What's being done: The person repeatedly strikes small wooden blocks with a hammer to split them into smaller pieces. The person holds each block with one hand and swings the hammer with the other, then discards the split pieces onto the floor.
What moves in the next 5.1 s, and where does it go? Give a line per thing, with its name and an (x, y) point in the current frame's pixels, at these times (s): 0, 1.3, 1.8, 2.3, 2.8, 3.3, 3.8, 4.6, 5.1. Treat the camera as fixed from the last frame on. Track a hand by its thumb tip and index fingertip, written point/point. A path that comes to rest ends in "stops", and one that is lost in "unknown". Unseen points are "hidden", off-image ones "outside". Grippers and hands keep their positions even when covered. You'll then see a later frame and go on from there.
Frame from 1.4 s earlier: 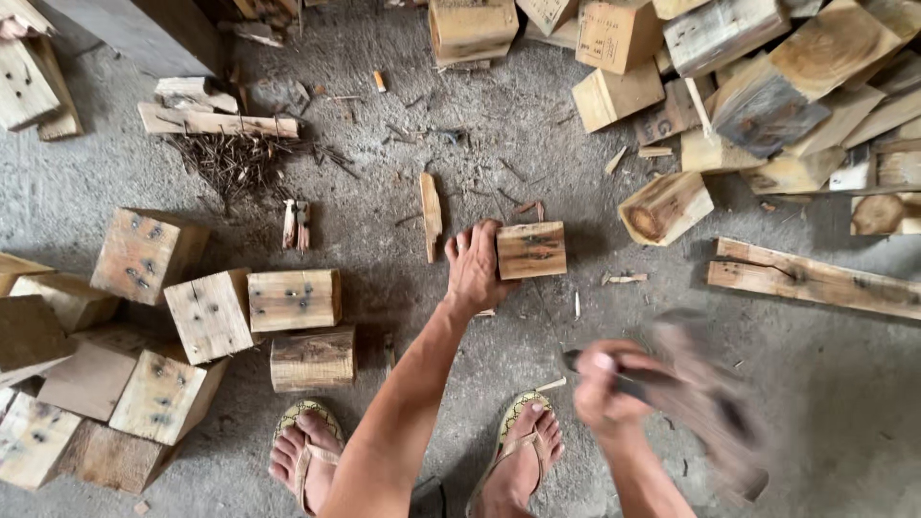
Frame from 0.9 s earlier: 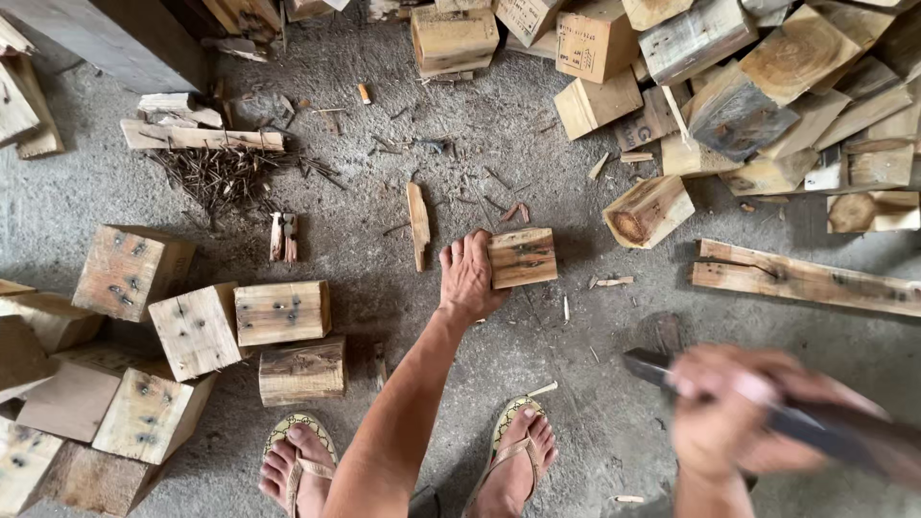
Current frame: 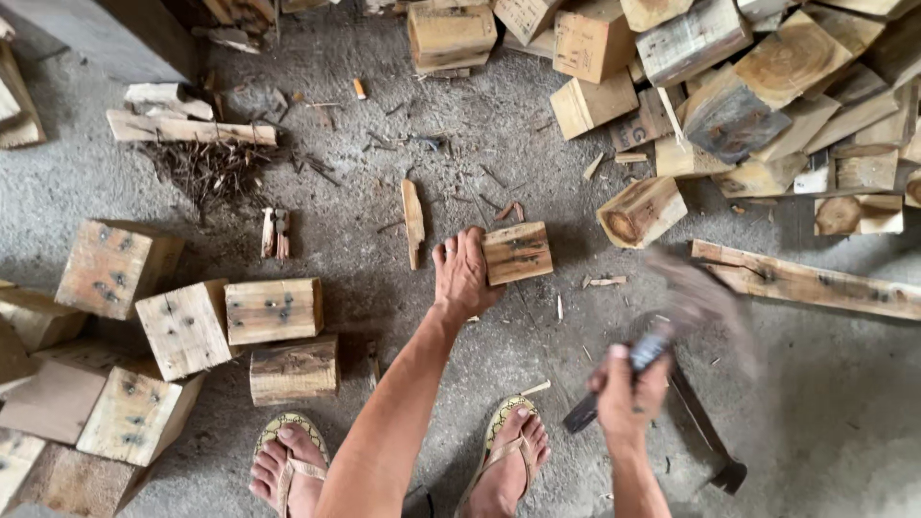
claw hammer: (665, 334) (798, 436) (706, 330) (615, 330) (629, 336) (509, 393) (511, 402) (509, 396) (513, 390)
cracked wooden block: (517, 253) (513, 252) (515, 252) (517, 251) (519, 251) (504, 264) (496, 266) (499, 278) (483, 277)
left hand: (498, 286)/(481, 229) (491, 288)/(470, 229) (488, 289)/(472, 224) (498, 278)/(477, 223) (494, 280)/(481, 224) (495, 290)/(450, 238) (454, 256)/(479, 288) (442, 249)/(484, 256) (457, 260)/(441, 242)
right hand: (617, 352)/(628, 349) (705, 395)/(722, 393) (641, 340)/(649, 342) (574, 358)/(591, 368) (576, 365)/(582, 376) (495, 432)/(498, 424) (495, 434)/(495, 430) (492, 433)/(496, 431) (496, 424)/(498, 417)

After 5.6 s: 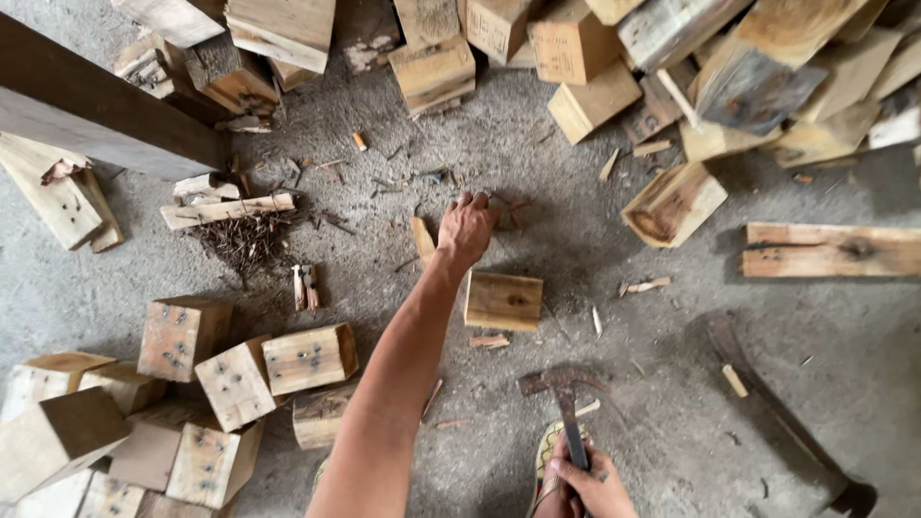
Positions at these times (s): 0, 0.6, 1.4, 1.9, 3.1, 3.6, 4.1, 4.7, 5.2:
claw hammer: (570, 417) (566, 440) (550, 452) (545, 458) (597, 346) (584, 345) (568, 322) (618, 366) (589, 339)
rusty nail: hidden (492, 357) hidden hidden (515, 288) (517, 287) hidden hidden (462, 254)
left hand: (484, 222)/(494, 212) (492, 372)/(498, 363) (461, 341)/(463, 340) (460, 339)/(457, 339) (500, 303)/(500, 296) (507, 300)/(506, 299) (508, 298)/(507, 295) (493, 288)/(486, 283) (443, 271)/(445, 268)
right hand: (555, 458)/(556, 449) (551, 473)/(553, 466) (532, 486)/(536, 484) (527, 487)/(529, 481) (592, 389)/(596, 377) (575, 377)/(579, 345) (572, 356)/(579, 347) (613, 393)/(607, 385) (584, 359)/(581, 344)

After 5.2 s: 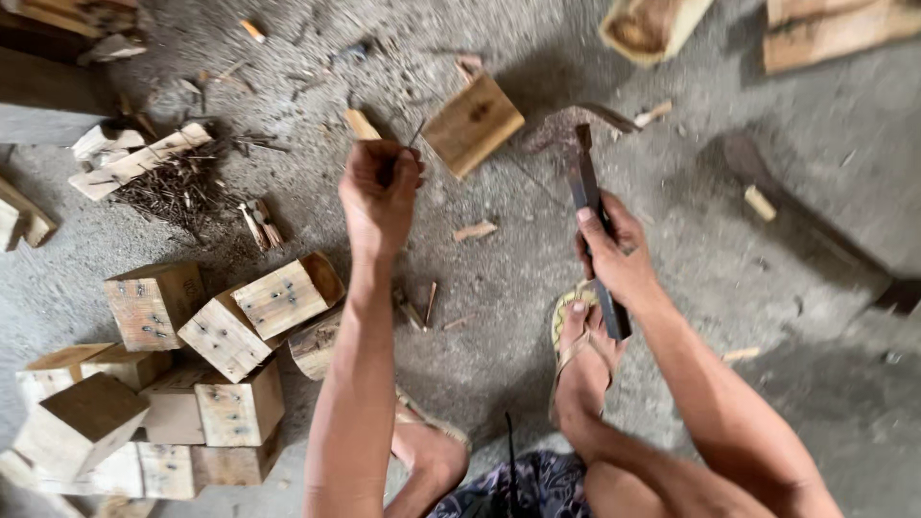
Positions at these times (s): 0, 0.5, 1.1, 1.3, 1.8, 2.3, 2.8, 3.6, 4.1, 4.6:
claw hammer: (587, 194) (565, 308) (563, 306) (563, 308) (564, 299) (583, 236) (566, 205) (595, 181) (631, 162) (762, 201)
cracked wooden block: (471, 125) (471, 125) (471, 125) (471, 125) (471, 125) (471, 125) (471, 125) (481, 121) (491, 117) (495, 113)
rusty nail: (417, 132) (451, 154) (454, 127) (452, 130) hidden hidden hidden hidden hidden hidden
left hand: (402, 160)/(403, 155) (435, 154)/(443, 151) (440, 143)/(445, 126) (437, 142)/(443, 131) (445, 144)/(452, 142) (458, 145)/(463, 142) (471, 142)/(478, 137) (487, 173)/(445, 109) (494, 173)/(455, 110) (497, 176)/(460, 108)
right hand: (584, 217)/(580, 201) (562, 319)/(553, 310) (564, 319)/(550, 317) (563, 320)/(550, 325) (566, 316)/(555, 310) (574, 285)/(587, 238) (555, 235)/(565, 206) (582, 218)/(597, 181) (591, 202)/(613, 196) (647, 196)/(668, 185)

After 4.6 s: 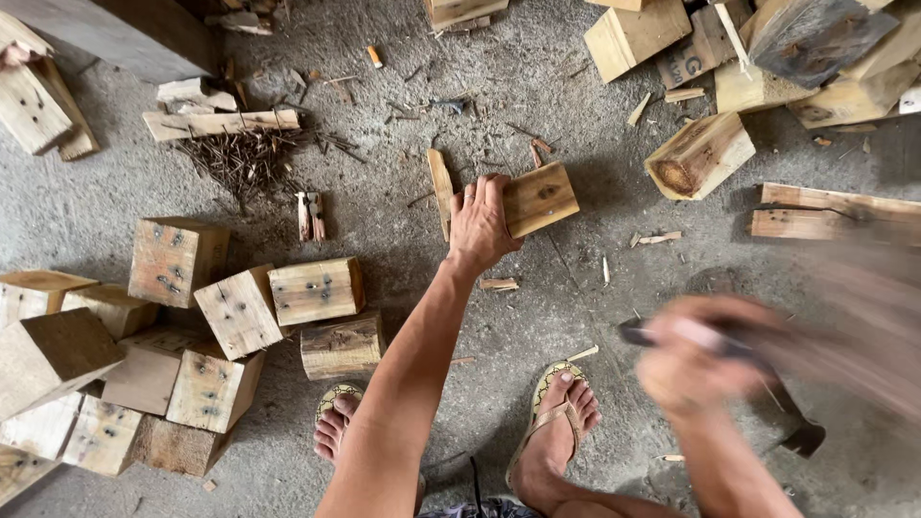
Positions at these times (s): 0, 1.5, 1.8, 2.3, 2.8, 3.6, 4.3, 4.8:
claw hammer: (763, 345) (893, 380) (627, 259) (625, 271) (556, 351) (563, 347) (568, 343) (560, 343)
cracked wooden block: (538, 199) (544, 195) (545, 191) (546, 189) (546, 204) (568, 227) (566, 220) (518, 242)
left hand: (515, 247)/(506, 183) (520, 241)/(511, 175) (524, 230)/(513, 166) (525, 225)/(514, 162) (508, 205)/(508, 183) (512, 230)/(533, 177) (501, 212)/(528, 170) (463, 190)/(543, 191)
right hand: (678, 314)/(693, 311) (820, 362)/(811, 337) (600, 288)/(619, 283) (598, 298)/(614, 284) (549, 390)/(549, 381) (552, 382)/(552, 380) (555, 378)/(556, 376) (546, 378)/(546, 374)

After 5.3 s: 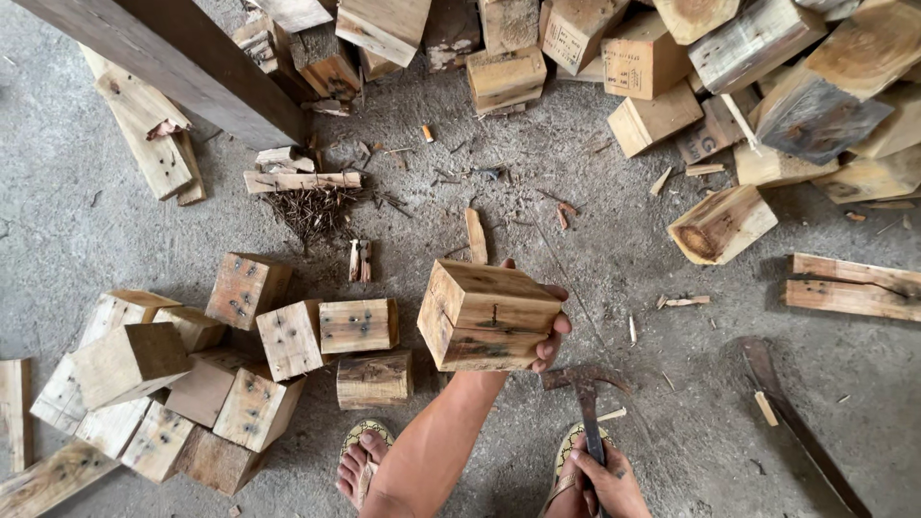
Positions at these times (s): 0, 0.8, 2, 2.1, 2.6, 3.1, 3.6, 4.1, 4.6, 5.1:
claw hammer: (590, 417) (588, 416) (591, 414) (592, 421) (601, 416) (602, 417) (601, 421) (591, 455) (566, 467) (563, 465)
cracked wooden block: (489, 317) (491, 309) (567, 293) (574, 298) (590, 293) (557, 268) (557, 268) (557, 268) (536, 268) (529, 255)
left hand: (506, 264)/(561, 289) (493, 260)/(553, 275) (573, 355)/(538, 303) (571, 355)/(550, 309) (571, 325)/(581, 276) (503, 276)/(488, 254) (453, 260)/(455, 256) (547, 303)/(549, 296) (525, 299)/(522, 299) (515, 257)/(516, 249)
right hand: (574, 450)/(574, 445) (574, 451)/(574, 450) (577, 450)/(575, 443) (579, 454)/(577, 450) (588, 454)/(586, 450) (589, 454)/(587, 450) (590, 456)/(590, 455) (576, 473)/(574, 468) (547, 484)/(545, 486) (545, 483)/(543, 483)

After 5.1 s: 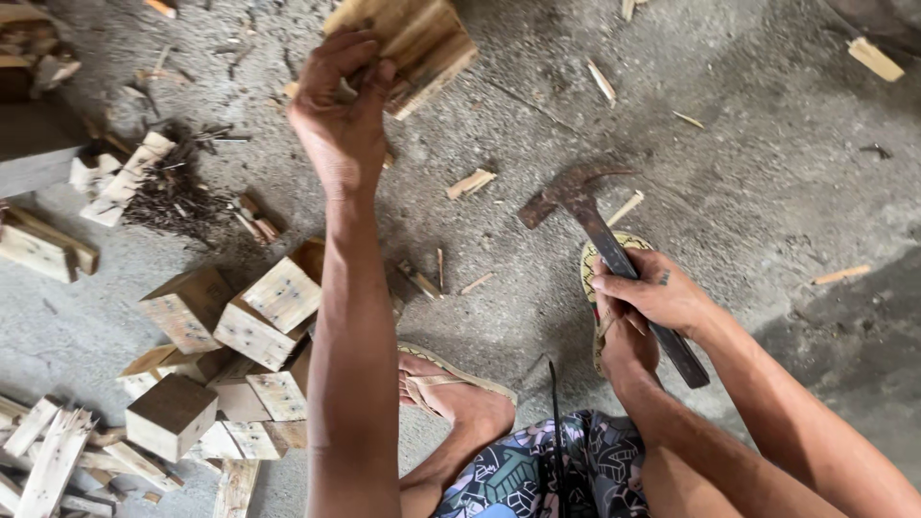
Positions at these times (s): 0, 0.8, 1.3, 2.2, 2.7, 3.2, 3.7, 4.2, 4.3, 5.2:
claw hammer: (610, 252) (618, 236) (623, 228) (639, 81) (560, 55) (551, 34) (578, 14) (537, 37) (543, 30) (664, 46)
cracked wooden block: (403, 46) (411, 15) (416, 24) (444, 28) stops
left hand: (388, 64)/(378, 53) (381, 21)/(377, 19) (410, 56)/(410, 56) (450, 64)/(437, 54) (457, 44)/(448, 36) (461, 37)/(450, 28) (463, 35)/(452, 28) (460, 35)/(449, 26) (460, 35)/(450, 28) (424, 44)/(425, 34)
right hand: (597, 282)/(597, 280) (609, 274)/(610, 272) (612, 266)/(611, 262) (623, 152)/(637, 133) (568, 114)/(576, 61) (572, 97)/(576, 40) (573, 87)/(582, 29) (561, 91)/(563, 47) (561, 91)/(565, 43) (644, 125)/(651, 104)

